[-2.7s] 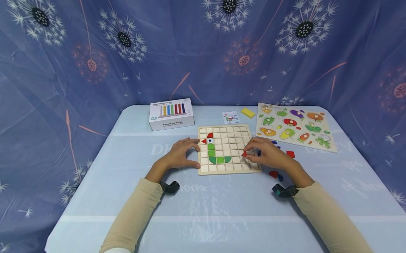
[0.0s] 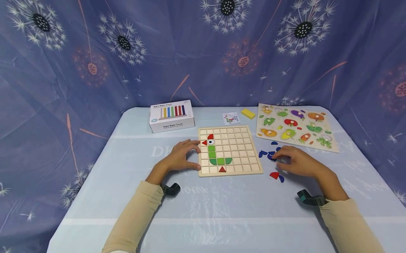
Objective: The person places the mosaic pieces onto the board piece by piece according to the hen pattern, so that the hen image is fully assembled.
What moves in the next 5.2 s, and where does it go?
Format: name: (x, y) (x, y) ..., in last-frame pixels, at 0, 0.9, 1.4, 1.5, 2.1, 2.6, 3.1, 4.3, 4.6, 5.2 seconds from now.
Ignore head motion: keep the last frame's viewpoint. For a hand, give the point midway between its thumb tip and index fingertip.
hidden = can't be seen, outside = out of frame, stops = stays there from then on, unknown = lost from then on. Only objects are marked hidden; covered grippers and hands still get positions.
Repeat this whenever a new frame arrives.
red quarter-circle mosaic piece: hidden (280, 161) (278, 163) (278, 163) (278, 162) (270, 158) (254, 154) (220, 153) stops
right hand: (276, 164) (282, 164) (282, 165) (283, 166) (282, 166) (274, 162) (258, 158) (223, 155) stops

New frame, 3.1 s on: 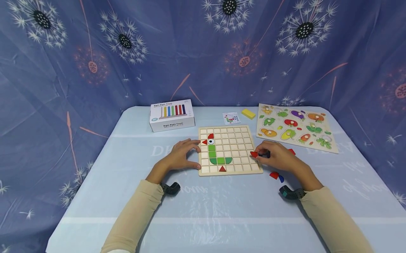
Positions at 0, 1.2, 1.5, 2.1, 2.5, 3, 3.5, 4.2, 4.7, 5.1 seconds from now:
red quarter-circle mosaic piece: (254, 154) (220, 153) stops
right hand: (258, 158) (223, 155) (223, 155) (223, 155) (223, 155) (224, 155) (251, 152) (294, 153) stops

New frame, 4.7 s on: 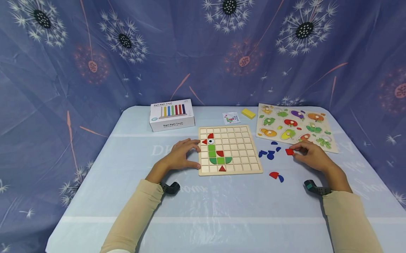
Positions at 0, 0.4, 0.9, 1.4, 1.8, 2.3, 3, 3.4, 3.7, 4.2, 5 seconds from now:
red square mosaic piece: (289, 152) (289, 151) (286, 151) (281, 149) (274, 148) (257, 142) (229, 147) (227, 152) stops
right hand: (295, 153) (295, 153) (292, 152) (286, 151) (279, 150) (261, 144) (233, 149) (231, 154) stops

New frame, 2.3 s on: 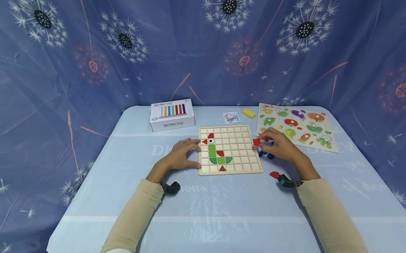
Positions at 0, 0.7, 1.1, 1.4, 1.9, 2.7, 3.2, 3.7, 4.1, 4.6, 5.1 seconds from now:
red square mosaic piece: (257, 142) (229, 147) (228, 152) stops
right hand: (261, 144) (233, 149) (231, 153) (231, 154) (231, 154) (230, 154) (230, 154) (240, 151) (268, 163) (277, 175) (280, 172)

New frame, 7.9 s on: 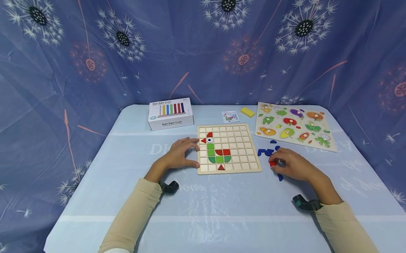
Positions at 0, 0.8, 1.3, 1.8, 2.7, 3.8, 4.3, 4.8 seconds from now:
red quarter-circle mosaic piece: (273, 163) (260, 153) (238, 150) (234, 151) stops
right hand: (272, 168) (259, 157) (237, 154) (233, 154) (233, 153) (280, 150) stops

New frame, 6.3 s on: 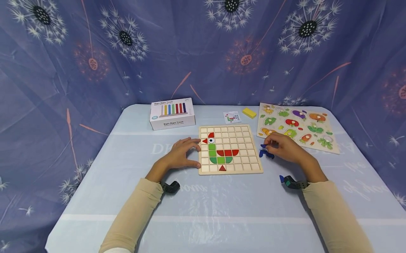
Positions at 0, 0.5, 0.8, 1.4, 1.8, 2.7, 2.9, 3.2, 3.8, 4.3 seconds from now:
blue semicircle mosaic piece: (263, 145) (238, 146) stops
right hand: (268, 148) (240, 147) (238, 146) (236, 147) (237, 147) (277, 144) (279, 145) stops

